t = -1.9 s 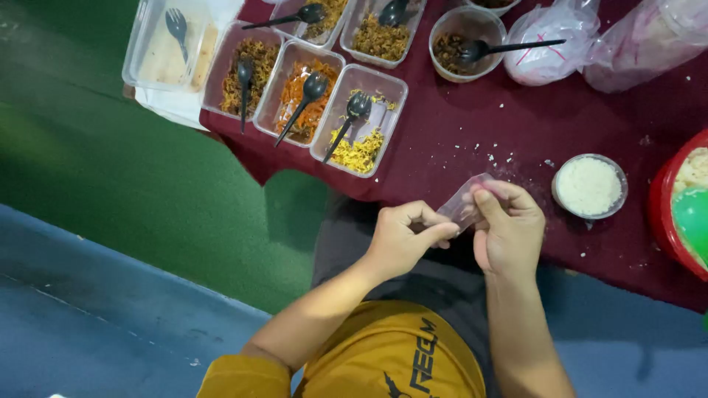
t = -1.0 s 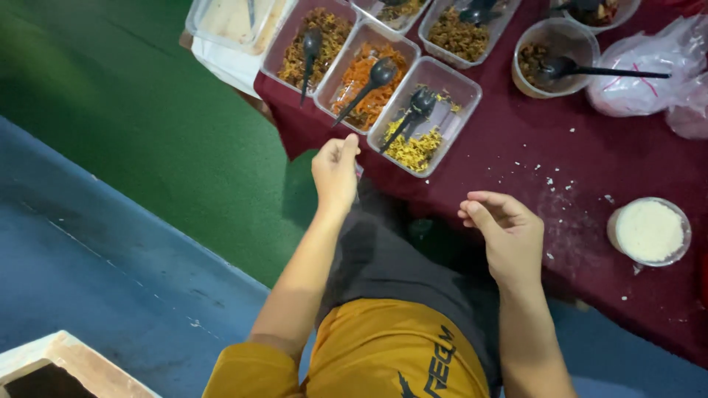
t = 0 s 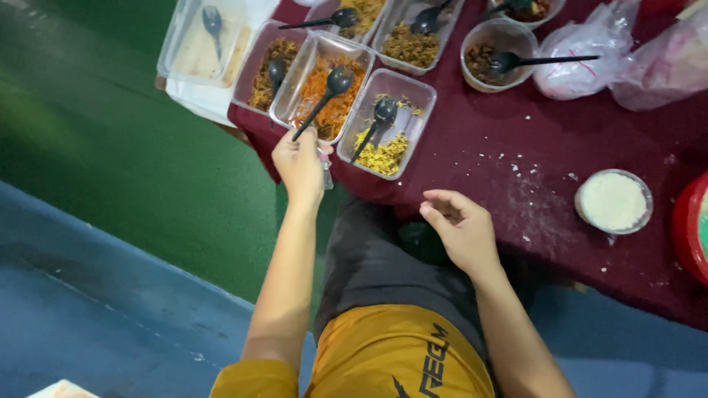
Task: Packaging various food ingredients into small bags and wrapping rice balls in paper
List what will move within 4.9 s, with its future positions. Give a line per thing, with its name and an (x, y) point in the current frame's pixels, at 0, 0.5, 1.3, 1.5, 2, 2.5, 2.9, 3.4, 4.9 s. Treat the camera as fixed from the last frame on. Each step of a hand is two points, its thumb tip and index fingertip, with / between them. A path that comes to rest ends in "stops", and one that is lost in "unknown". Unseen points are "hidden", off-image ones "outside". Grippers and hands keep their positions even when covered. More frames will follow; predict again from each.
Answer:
small clear plastic bag: (326, 171) (397, 197) (441, 194) (483, 206) (508, 207) (505, 209) (498, 230) (488, 263) (488, 236)
clear rectangular tub of orange shredded food: (322, 87) (474, 162) (502, 178) stops
black plastic spork: (323, 102) (456, 167) (492, 181) stops
left hand: (313, 130)/(320, 139) (425, 168)/(418, 185) (436, 179)/(447, 165) (476, 197)/(481, 190) (488, 204)/(491, 199) (491, 244)/(488, 240) (478, 227)/(473, 234) (473, 268)/(468, 265) (479, 240)/(479, 237)
right hand: (421, 210)/(424, 196) (540, 217)/(560, 196) (522, 222)/(550, 206) (463, 223)/(484, 197) (533, 207)/(551, 200) (482, 237)/(495, 230) (500, 232)/(503, 231) (505, 259)/(496, 255) (501, 255)/(524, 233)

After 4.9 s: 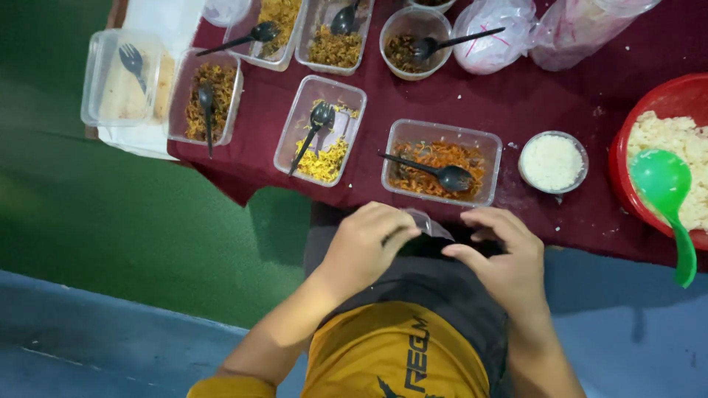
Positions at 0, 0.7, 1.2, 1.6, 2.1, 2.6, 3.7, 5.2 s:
small clear plastic bag: (426, 224) (412, 234) (368, 185) (397, 155) (401, 159) (402, 156) (434, 164) (412, 158)
black plastic spork: (428, 169) (428, 169) (462, 166) (508, 176) (477, 177) (472, 177) (503, 147) (505, 168)
left hand: (418, 229)/(418, 227) (410, 243)/(407, 241) (359, 193)/(363, 191) (391, 163)/(392, 161) (394, 170)/(395, 167) (394, 167)/(395, 162) (424, 181)/(428, 181) (411, 160)/(409, 159)
right hand: (445, 240)/(462, 214) (427, 199)/(425, 191) (454, 145)/(464, 138) (530, 169)/(528, 174) (489, 172)/(491, 172) (493, 168)/(491, 167) (518, 121)/(516, 129) (523, 160)/(521, 165)

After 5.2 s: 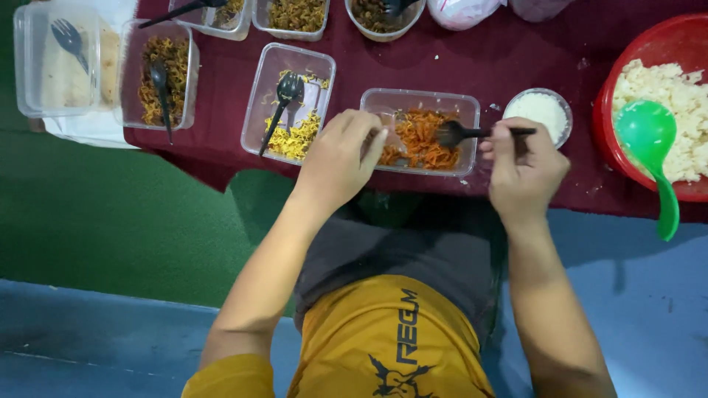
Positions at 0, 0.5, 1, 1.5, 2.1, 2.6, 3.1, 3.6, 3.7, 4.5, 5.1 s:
small clear plastic bag: (384, 129) (381, 132) (376, 132) (377, 132) (380, 127) (404, 130) (397, 133) (404, 140) stops
black plastic spork: (483, 133) (475, 133) (461, 131) (462, 136) (479, 132) (490, 114) (462, 122) (438, 121) (450, 108) (469, 114) (470, 118)
left hand: (383, 132)/(380, 130) (377, 142)/(382, 138) (375, 139)/(381, 134) (375, 139)/(381, 134) (380, 134)/(381, 133) (399, 133)/(399, 134) (395, 134)/(385, 142) (398, 141)/(401, 140) (395, 140)/(395, 140) (405, 144)/(397, 136) (402, 140)/(396, 140)
right hand: (501, 123)/(500, 128) (499, 127)/(493, 126) (480, 126)/(477, 126) (486, 127)/(481, 125) (513, 127)/(507, 125) (519, 105)/(516, 105) (473, 121)/(473, 118) (446, 117)/(442, 111) (455, 102)/(455, 97) (486, 104)/(480, 106) (489, 109)/(483, 110)

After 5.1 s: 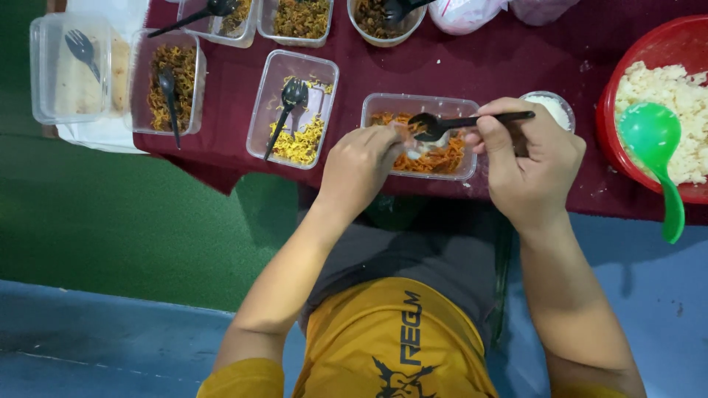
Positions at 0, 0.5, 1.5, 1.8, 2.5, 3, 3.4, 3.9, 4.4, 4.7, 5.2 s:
small clear plastic bag: (405, 138) (407, 136) (406, 145) (406, 140) (404, 143) (409, 153) (386, 121) (381, 129) (380, 129) (387, 124) (383, 121)
black plastic spork: (469, 121) (496, 117) (451, 133) (492, 115) (461, 139) (443, 134) (484, 140) (479, 149) (474, 145) (493, 135) (488, 141)
left hand: (404, 143)/(397, 143) (406, 144)/(395, 142) (405, 143)/(407, 143) (391, 142)/(396, 141) (402, 141)/(396, 140) (411, 135)/(407, 138) (381, 132)/(381, 130) (381, 138)/(383, 135) (379, 135)/(379, 135) (386, 128)/(382, 129) (383, 129)/(382, 128)
right hand: (488, 112)/(482, 113) (522, 109)/(518, 108) (456, 124)/(454, 124) (513, 105)/(507, 107) (466, 138)/(469, 134) (449, 131)/(448, 132) (501, 135)/(495, 133) (493, 137)/(490, 141) (500, 135)/(494, 134) (523, 125)/(523, 127) (507, 130)/(506, 134)

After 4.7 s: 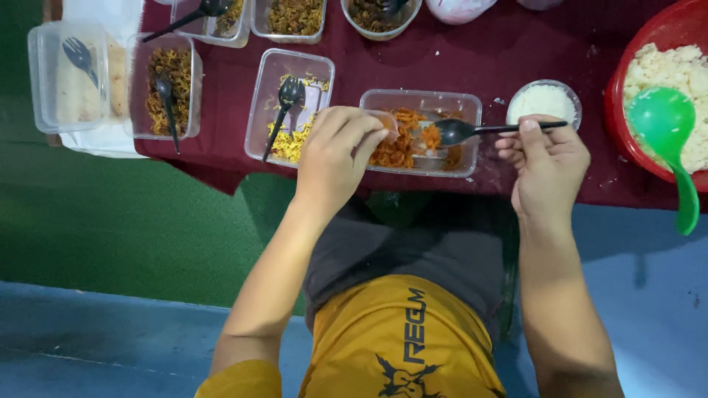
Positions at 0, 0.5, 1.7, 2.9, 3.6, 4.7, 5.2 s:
small clear plastic bag: (383, 124) (379, 121) (378, 129) (403, 131) (409, 128) (381, 132) (407, 129)
black plastic spork: (494, 129) (489, 136) (453, 147) (477, 137) (504, 120) (479, 119) (502, 115)
left hand: (382, 128)/(378, 129) (380, 129)/(378, 128) (379, 138)/(378, 139) (400, 132)/(393, 136) (403, 136)/(399, 138) (382, 141)/(387, 141) (391, 135)/(399, 132)
right hand: (526, 118)/(526, 120) (508, 124)/(507, 128) (470, 140)/(466, 137) (499, 148)/(498, 144) (533, 117)/(530, 117) (505, 114)/(498, 109) (540, 109)/(538, 112)

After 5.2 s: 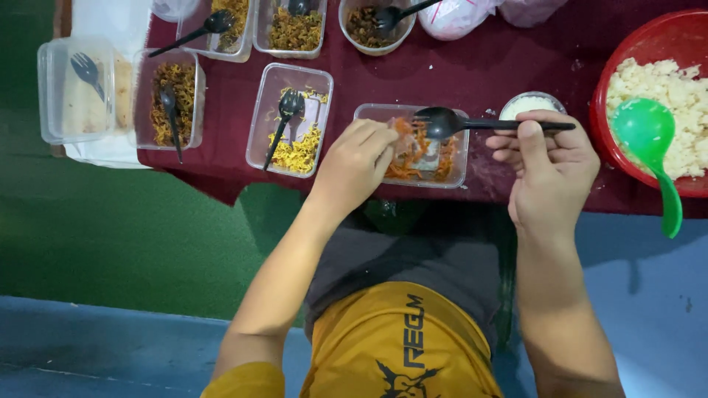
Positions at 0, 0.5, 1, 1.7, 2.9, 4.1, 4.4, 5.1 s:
small clear plastic bag: (402, 137) (396, 133) (395, 137) (415, 150) (377, 139) (393, 137) (392, 137) (368, 131)
black plastic spork: (491, 124) (477, 130) (453, 142) (438, 136) (461, 147) (464, 140) (461, 145) (452, 156)
left hand: (386, 143)/(394, 141) (389, 139)/(387, 148) (398, 138)/(395, 142) (409, 141)/(414, 140) (374, 142)/(378, 139) (391, 143)/(391, 142) (384, 143)/(384, 144) (368, 137)/(363, 136)
right hand: (526, 118)/(524, 120) (502, 125)/(499, 125) (469, 144)/(469, 137) (434, 134)/(427, 128) (488, 140)/(480, 137) (485, 146)/(486, 138) (477, 152)/(475, 144) (466, 148)/(461, 147)

